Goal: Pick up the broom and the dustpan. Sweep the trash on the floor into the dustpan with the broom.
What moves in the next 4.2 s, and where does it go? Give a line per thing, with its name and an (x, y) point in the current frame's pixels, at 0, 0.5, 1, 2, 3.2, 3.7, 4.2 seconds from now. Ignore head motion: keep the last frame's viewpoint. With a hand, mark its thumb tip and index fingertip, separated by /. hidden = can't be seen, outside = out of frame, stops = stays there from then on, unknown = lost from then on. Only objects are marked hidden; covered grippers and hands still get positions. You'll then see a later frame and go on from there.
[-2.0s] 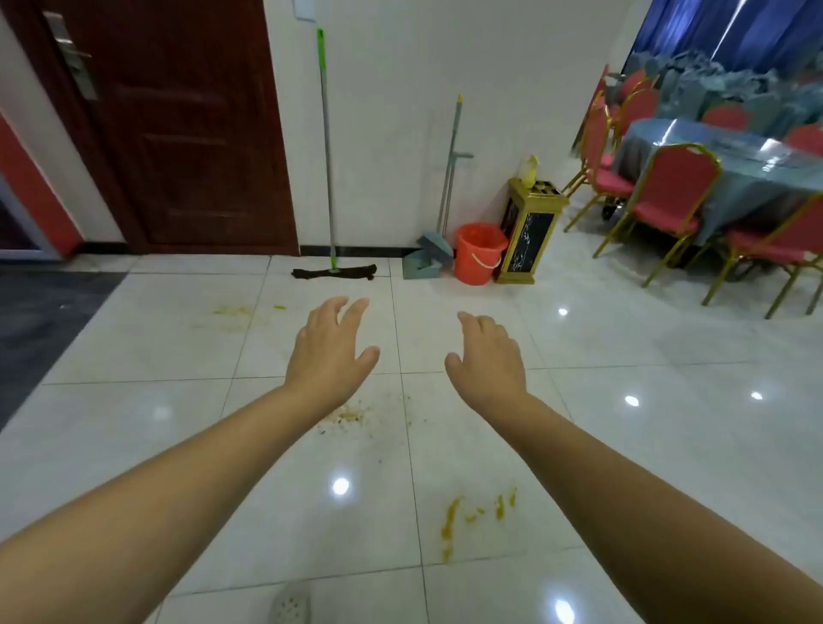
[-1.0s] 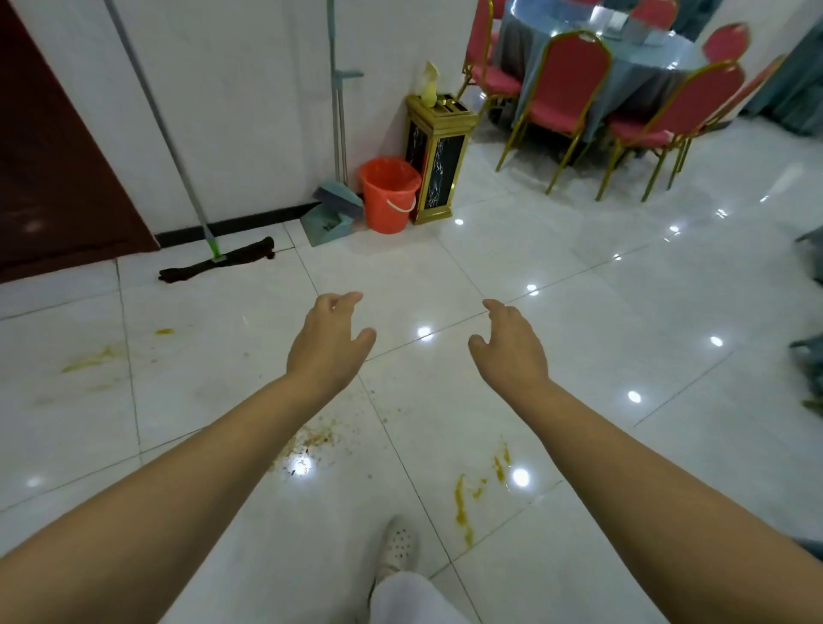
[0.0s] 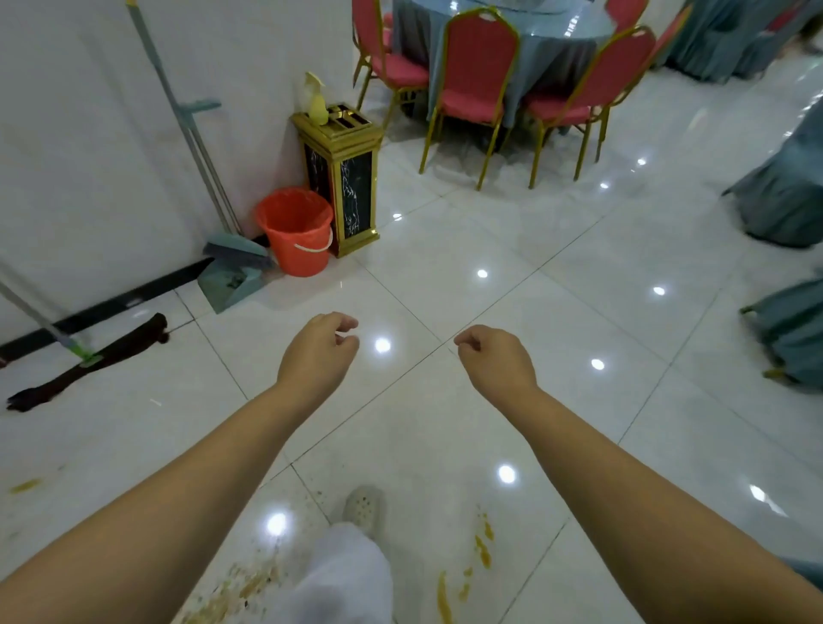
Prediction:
teal broom with yellow tip: (193, 142) (193, 142) (193, 142) (193, 142) (171, 149) (180, 164) (214, 202)
teal long-handled dustpan: (230, 280) (230, 280) (230, 280) (230, 280) (226, 107) (259, 114) (289, 146)
left hand: (348, 333)/(354, 319) (370, 216)/(372, 211) (352, 137)/(356, 132) (235, 77)/(231, 74) (195, 100)/(202, 100) (220, 110)/(227, 107) (256, 150)/(269, 144)
right hand: (470, 343)/(456, 337) (448, 216)/(438, 219) (409, 123)/(401, 130) (265, 52)/(267, 62) (213, 51)/(210, 59) (199, 69)/(198, 78) (215, 113)/(234, 132)

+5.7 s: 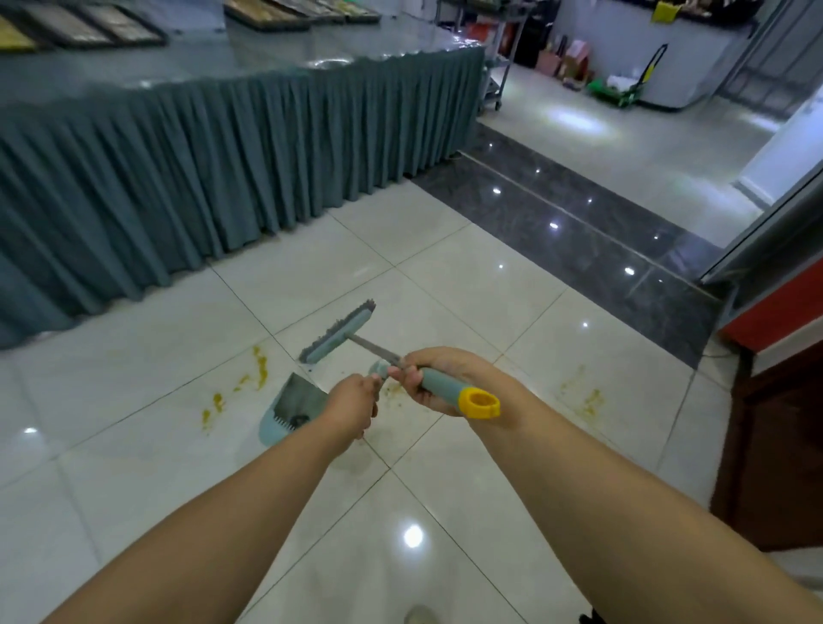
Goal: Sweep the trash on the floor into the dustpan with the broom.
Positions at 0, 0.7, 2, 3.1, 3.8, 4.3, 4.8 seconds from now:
teal broom with yellow tip: (382, 352) (381, 398) (267, 436) (390, 327) (307, 327) (360, 301) (326, 285)
teal long-handled dustpan: (294, 409) (281, 454) (91, 516) (255, 380) (166, 386) (221, 341) (223, 323)
left hand: (373, 376)/(376, 398) (234, 404)/(263, 425) (102, 482)/(147, 491) (265, 349)/(272, 369) (183, 352)/(196, 370) (231, 317)/(242, 334) (234, 301)/(243, 316)
right hand: (400, 369)/(395, 370) (389, 409)/(390, 404) (288, 426)/(292, 421) (403, 325)/(401, 326) (324, 327)/(328, 322) (386, 299)/(391, 290) (348, 286)/(346, 277)

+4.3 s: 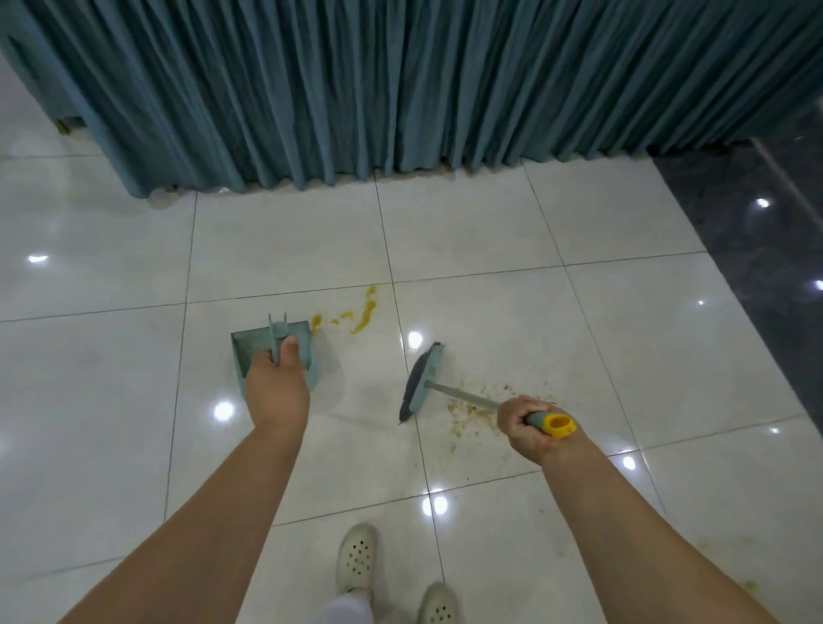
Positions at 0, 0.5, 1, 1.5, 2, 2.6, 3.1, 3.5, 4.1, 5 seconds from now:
teal broom with yellow tip: (468, 396) (430, 353) (504, 385) (625, 506) outside outside outside outside outside outside
teal long-handled dustpan: (269, 350) (286, 321) (324, 331) (411, 446) (355, 616) outside outside outside outside outside
left hand: (284, 335)/(292, 358) (301, 311)/(307, 332) (345, 325)/(345, 339) (421, 433)/(421, 455) (339, 611)/(337, 605) outside outside outside outside outside
right hand: (513, 400)/(527, 398) (467, 351)/(469, 345) (539, 392)/(553, 392) (666, 512)/(683, 519) (576, 610)/outside outside outside outside outside (699, 620)/outside

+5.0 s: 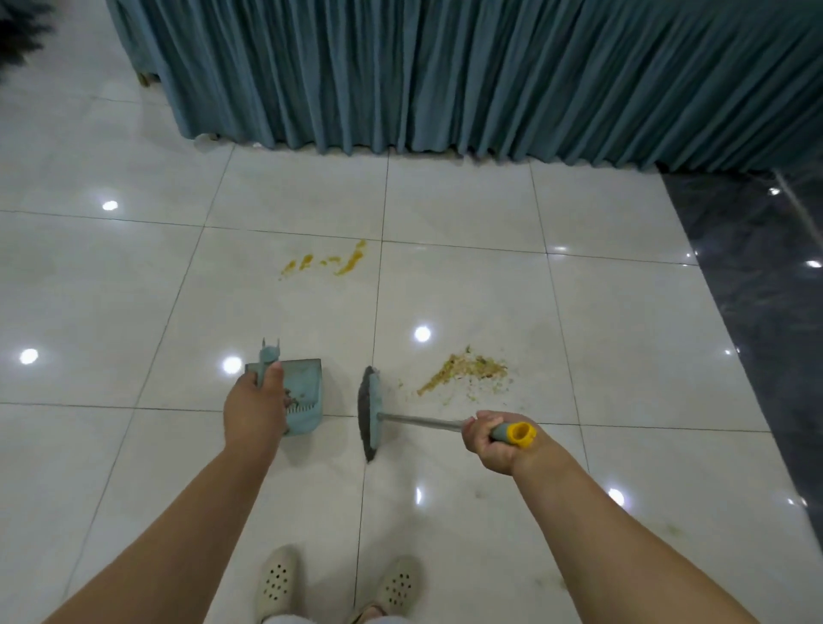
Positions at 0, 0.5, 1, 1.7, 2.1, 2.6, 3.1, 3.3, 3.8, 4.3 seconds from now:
teal broom with yellow tip: (428, 422) (537, 400) (514, 423) (485, 333) (468, 358) (390, 441) (405, 345) (441, 284) (472, 264) (473, 429)
teal long-handled dustpan: (292, 392) (397, 377) (414, 367) (394, 263) (407, 267) (389, 297) (454, 239) (480, 212) (526, 189) (547, 252)
pile of yellowish crumbs: (465, 368) (488, 369) (480, 365) stops
left hand: (272, 360)/(278, 387) (378, 345)/(378, 373) (401, 326)/(400, 353) (411, 229)/(396, 252) (434, 236)/(415, 250) (425, 269)/(400, 282) (480, 227)/(462, 237) (505, 204)/(487, 206) (541, 197)/(519, 207) (565, 247)/(544, 253)
right hand: (478, 413)/(471, 415) (579, 399)/(578, 400) (557, 427)/(558, 430) (511, 354)/(507, 354) (492, 387)/(484, 387) (391, 473)/(382, 472) (393, 346)/(404, 346) (433, 279)/(436, 276) (463, 269)/(460, 263) (457, 422)/(459, 414)

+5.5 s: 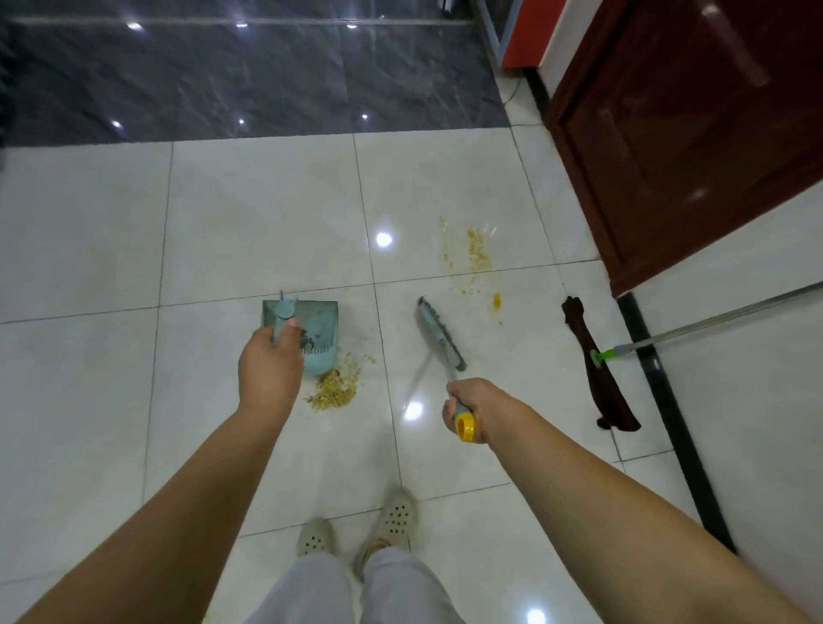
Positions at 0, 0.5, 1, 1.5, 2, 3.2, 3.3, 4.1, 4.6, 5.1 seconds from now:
teal broom with yellow tip: (450, 369) (372, 388) (383, 308) (327, 263) (272, 257) (316, 158) (312, 147) (295, 221) (327, 311) (291, 234)
teal long-handled dustpan: (305, 333) (270, 349) (224, 311) (185, 238) (155, 203) (207, 157) (202, 159) (187, 284) (222, 366) (211, 357)
pile of yellowish crumbs: (334, 387) (330, 386) (328, 380) (328, 380) (328, 380) (328, 380) (328, 380) (328, 380) (305, 344) (323, 382)
left hand: (288, 316)/(294, 342) (260, 328)/(271, 353) (212, 287)/(226, 310) (175, 231)/(183, 251) (146, 185)/(157, 211) (174, 142)/(200, 169) (170, 148)/(196, 172) (137, 282)/(173, 295) (160, 368)/(199, 375) (159, 361)/(199, 368)
right hand: (445, 392)/(445, 400) (384, 414)/(386, 412) (391, 319)/(394, 320) (333, 288)/(332, 287) (290, 276)/(287, 270) (334, 169)/(337, 162) (332, 159)/(334, 154) (324, 233)/(327, 235) (359, 310)/(362, 305) (309, 238)/(318, 232)

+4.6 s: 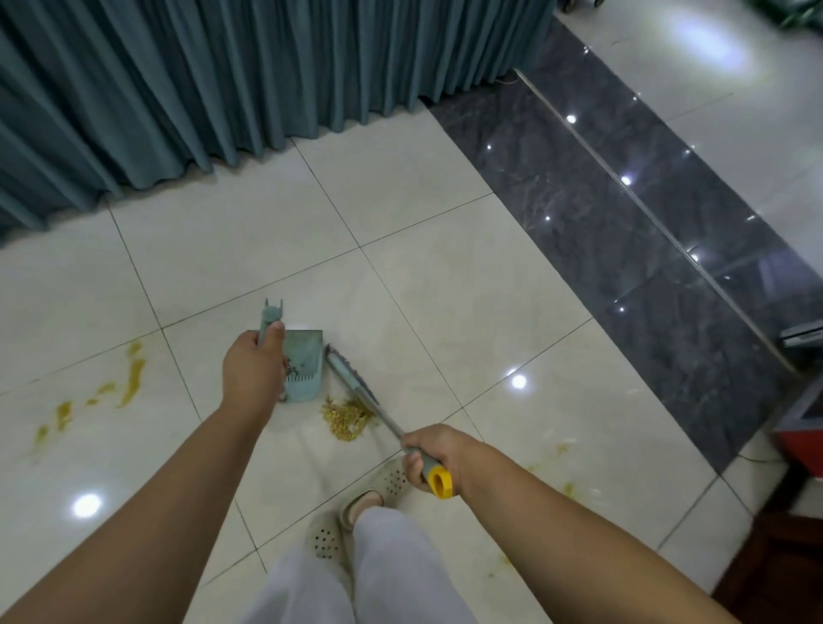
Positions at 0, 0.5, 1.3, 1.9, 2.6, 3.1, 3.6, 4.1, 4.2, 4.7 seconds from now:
teal broom with yellow tip: (387, 421) (444, 350) (448, 280) (443, 233) (368, 290) (376, 374) (405, 437) (399, 443) (393, 456) (433, 477)
teal long-handled dustpan: (294, 363) (299, 349) (356, 262) (338, 270) (271, 324) (232, 403) (176, 486) (195, 496) (192, 507) (205, 556)
pile of yellowish crumbs: (347, 417) (346, 412) (346, 412) (346, 412) (346, 412) (346, 412) (345, 430) (332, 466) stops
left hand: (273, 320)/(280, 350) (280, 315)/(287, 344) (353, 251)/(360, 274) (319, 256)/(326, 281) (258, 314)/(273, 336) (209, 389)/(230, 411) (179, 444)/(203, 465) (156, 475)/(181, 495) (156, 482)/(180, 502) (167, 507)/(193, 529)
right hand: (402, 452)/(407, 455) (449, 367)/(459, 372) (456, 303)/(459, 304) (446, 251)/(453, 249) (388, 303)/(388, 307) (420, 388)/(411, 380) (459, 448)/(444, 439) (434, 469)/(436, 475) (433, 485)/(432, 488) (467, 507)/(469, 512)

